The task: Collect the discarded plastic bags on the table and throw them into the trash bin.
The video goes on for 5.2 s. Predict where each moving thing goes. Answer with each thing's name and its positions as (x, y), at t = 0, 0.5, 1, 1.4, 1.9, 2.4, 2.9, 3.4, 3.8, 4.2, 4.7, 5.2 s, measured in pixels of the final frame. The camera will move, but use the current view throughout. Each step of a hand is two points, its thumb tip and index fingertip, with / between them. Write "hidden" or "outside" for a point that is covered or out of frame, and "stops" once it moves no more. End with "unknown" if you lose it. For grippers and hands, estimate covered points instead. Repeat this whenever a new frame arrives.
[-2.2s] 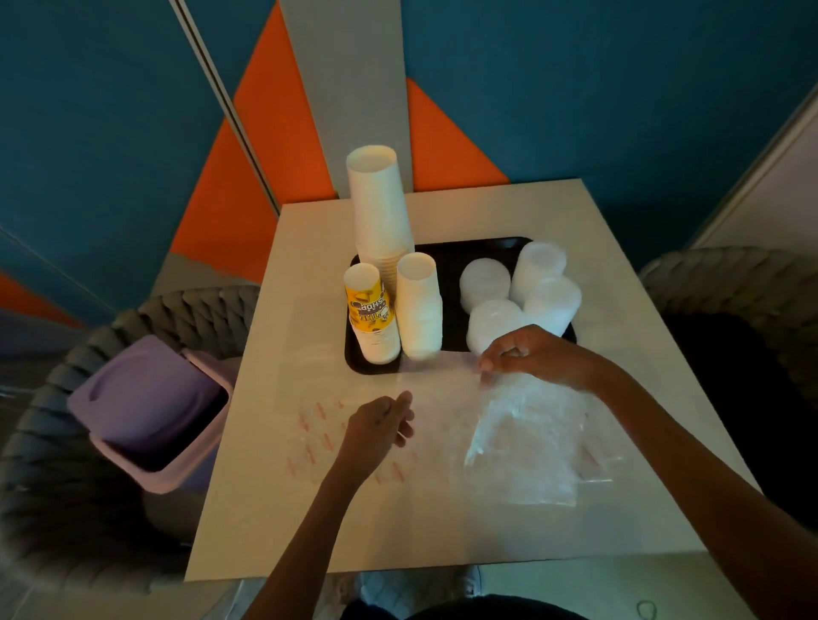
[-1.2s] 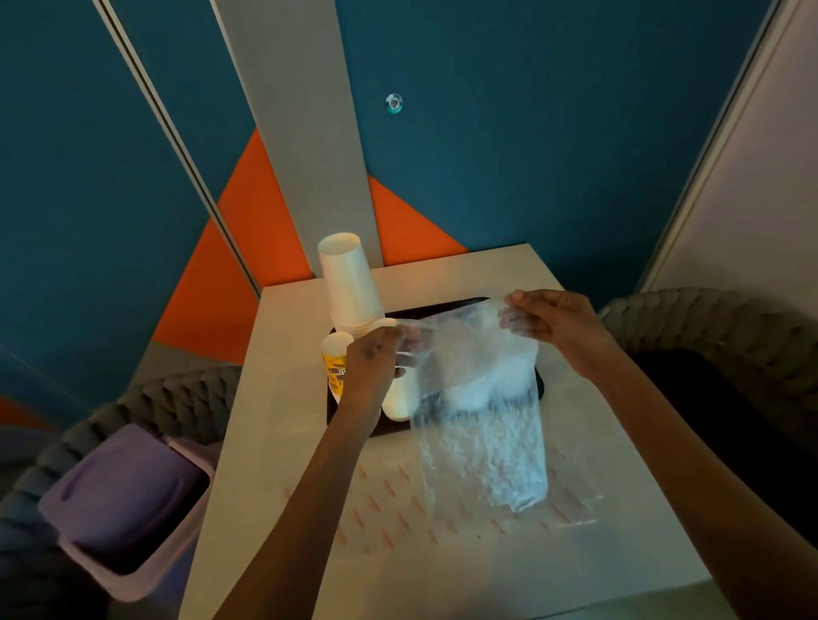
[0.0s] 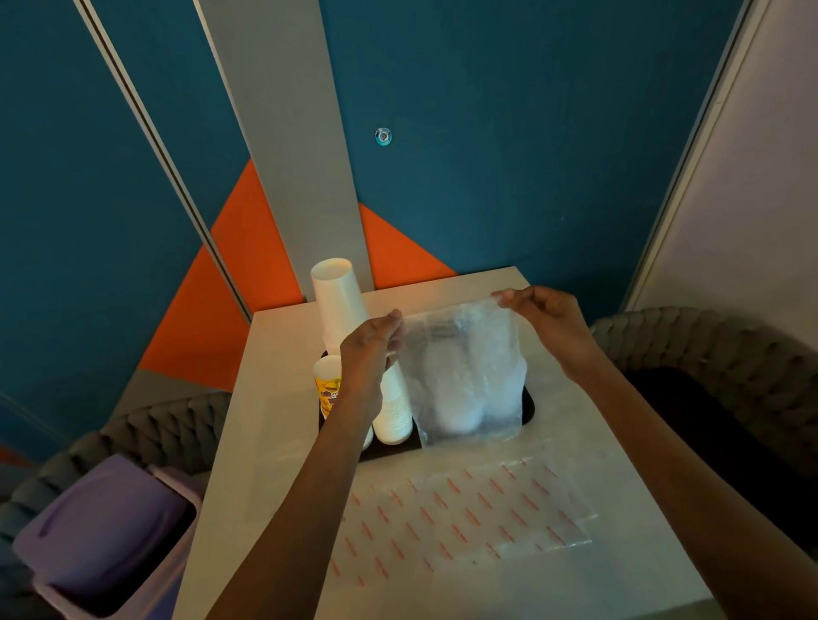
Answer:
clear plastic bag: (463, 373) (456, 369) (458, 360) (458, 365) (456, 381) (467, 380) (461, 382) (460, 397) (465, 397) (466, 401) (462, 392) (463, 402)
left hand: (398, 313)/(400, 323) (387, 310)/(390, 314) (412, 321)/(402, 314) (414, 306)/(389, 291) (420, 328)/(419, 325) (429, 354)/(428, 343) (416, 361)/(422, 353) (397, 361)/(412, 354) (396, 338)/(409, 338) (434, 389)/(427, 374) (427, 386)/(423, 379) (405, 400)/(419, 389)
right hand: (503, 294)/(499, 302) (502, 292)/(499, 299) (512, 275)/(502, 287) (492, 317)/(501, 290) (499, 312)/(490, 327) (496, 332)/(488, 317) (502, 352)/(488, 343) (505, 338)/(479, 357) (490, 359)/(482, 361) (486, 362)/(479, 364) (490, 378)/(481, 373) (503, 358)/(484, 372)

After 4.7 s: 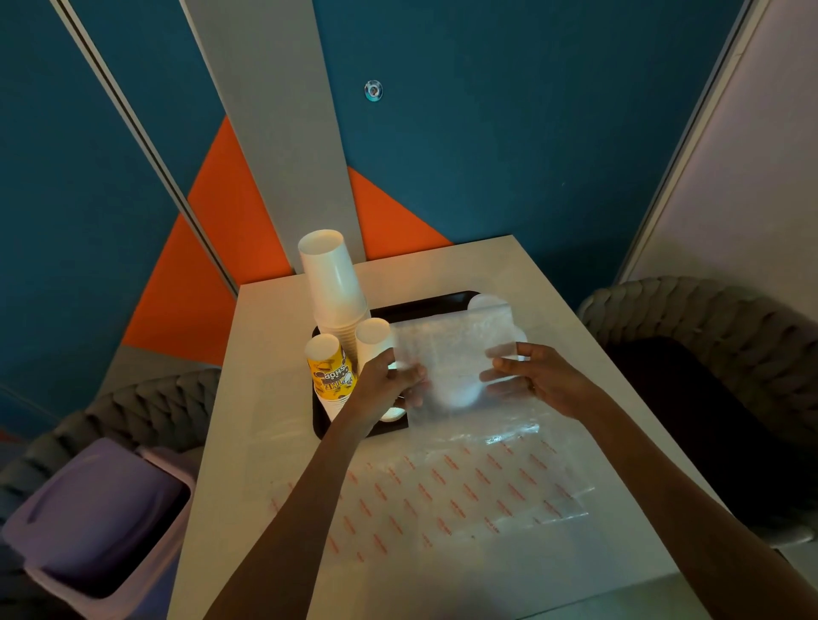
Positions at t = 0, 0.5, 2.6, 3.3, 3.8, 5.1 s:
clear plastic bag: (463, 373) (463, 383) (114, 505) hidden hidden hidden
left hand: (426, 368)/(422, 361) (403, 382)/(418, 371) (120, 502)/(114, 498) (147, 535)/(148, 527) (161, 499)/(163, 487) (374, 486)/(366, 466)
right hand: (493, 359)/(483, 353) (506, 337)/(486, 351) (120, 480)/(124, 480) (164, 533)/(155, 508) (171, 491)/(166, 485) (403, 455)/(407, 453)

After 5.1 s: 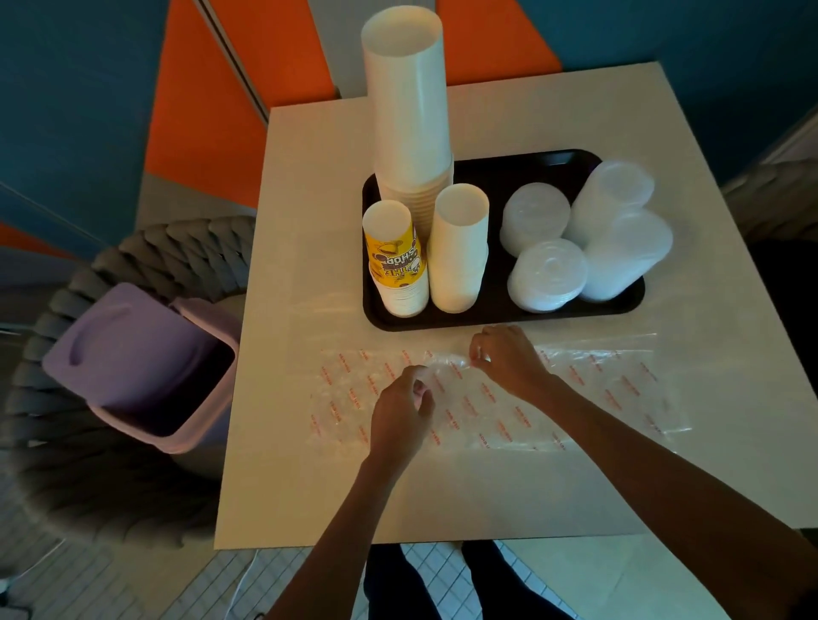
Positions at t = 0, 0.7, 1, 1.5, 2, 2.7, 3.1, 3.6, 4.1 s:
plastic bag with red print: (492, 401) (479, 411) (495, 406) (719, 339) (797, 329) (740, 196) (706, 173) (657, 193) (654, 237)
left hand: (432, 387)/(424, 362) (415, 373)/(422, 368) (441, 357)/(441, 363) (669, 446)/(667, 318) (765, 224)/(761, 197) outside (691, 78)/(684, 88) (643, 93)/(648, 94) (611, 140)/(653, 113)
right hand: (466, 355)/(470, 352) (468, 365)/(467, 368) (491, 347)/(493, 362) (816, 174)/outside outside outside outside (795, 128)/(779, 97) (805, 155)/(791, 124)

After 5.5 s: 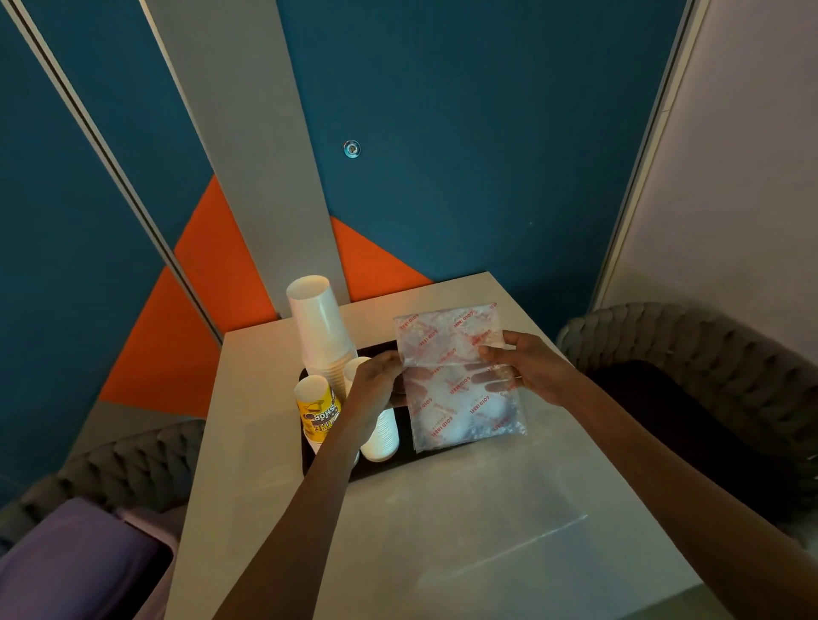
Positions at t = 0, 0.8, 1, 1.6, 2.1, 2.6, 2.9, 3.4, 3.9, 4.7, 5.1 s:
plastic bag with red print: (458, 377) (456, 376) (460, 385) (456, 401) (432, 410) (355, 458) (254, 504) (77, 581) (111, 597) hidden hidden
left hand: (409, 354)/(421, 356) (417, 376)/(415, 359) (403, 378)/(412, 370) (419, 389)/(420, 383) (420, 434)/(407, 415) (354, 472)/(347, 447) (267, 500)/(243, 500) (78, 572)/(74, 581) (110, 607)/(108, 600) (302, 549)/(285, 524) (363, 551)/(343, 525)
right hand: (475, 349)/(470, 344) (484, 357)/(472, 357) (496, 340)/(472, 362) (469, 372)/(462, 363) (449, 381)/(447, 366) (358, 430)/(342, 415) (250, 478)/(231, 481) (85, 547)/(65, 555) (107, 593)/(102, 581) (332, 530)/(329, 518) (397, 518)/(393, 483)

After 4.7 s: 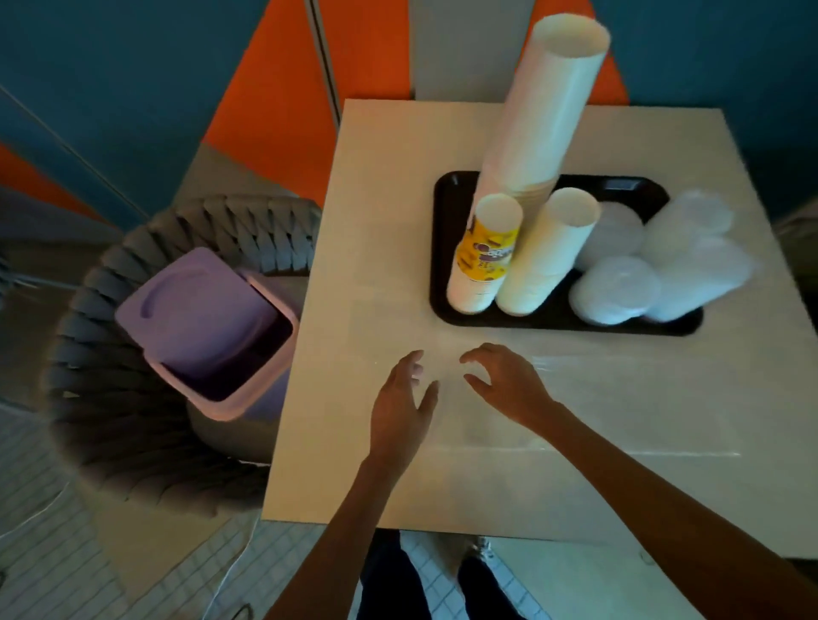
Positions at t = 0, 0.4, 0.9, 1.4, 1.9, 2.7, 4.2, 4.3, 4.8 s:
clear plastic bag: (550, 404) (550, 404) (550, 404) (620, 428) (761, 362) outside (793, 255) (793, 255) (753, 272)
left hand: (437, 381)/(420, 351) (498, 406)/(480, 373) (488, 404)/(472, 379) (508, 387)/(513, 385) (692, 342)/(661, 340) outside (810, 162)/(803, 148) (794, 173)/(797, 161) (761, 185)/(757, 187)
right hand: (464, 372)/(458, 357) (527, 382)/(529, 345) (529, 370)/(531, 365) (602, 364)/(597, 368) outside outside outside outside outside

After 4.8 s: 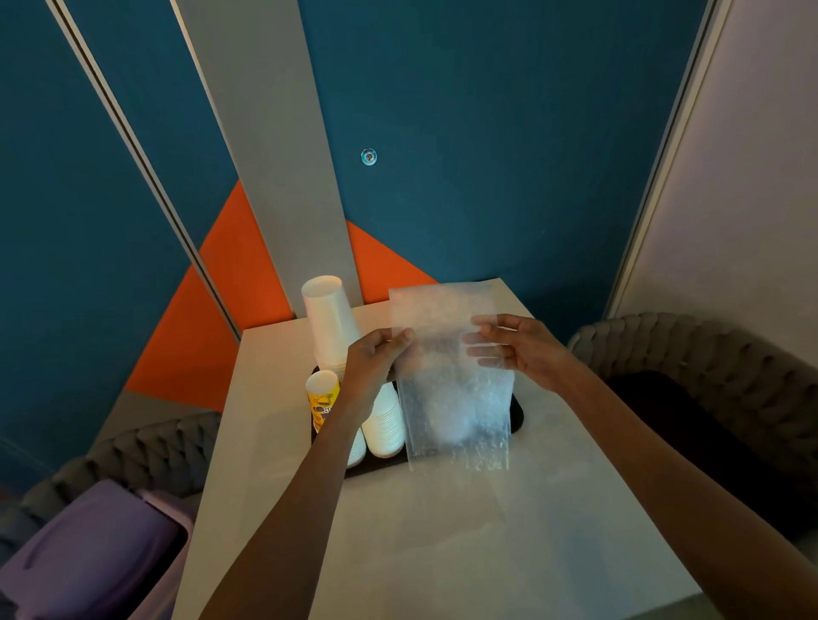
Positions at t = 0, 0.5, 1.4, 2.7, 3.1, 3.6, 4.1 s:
clear plastic bag: (451, 376) (441, 378) (440, 412) (445, 415) (436, 423) (370, 451) (215, 496)
left hand: (410, 334)/(413, 335) (405, 360)/(403, 358) (378, 358)/(386, 347) (408, 404)/(408, 398) (407, 427)/(399, 399) (360, 476)/(349, 468) (209, 518)/(199, 504)
right hand: (478, 326)/(469, 321) (479, 350)/(467, 336) (460, 377)/(455, 375) (475, 367)/(466, 372) (448, 407)/(450, 395) (380, 437)/(374, 416) (220, 489)/(215, 485)

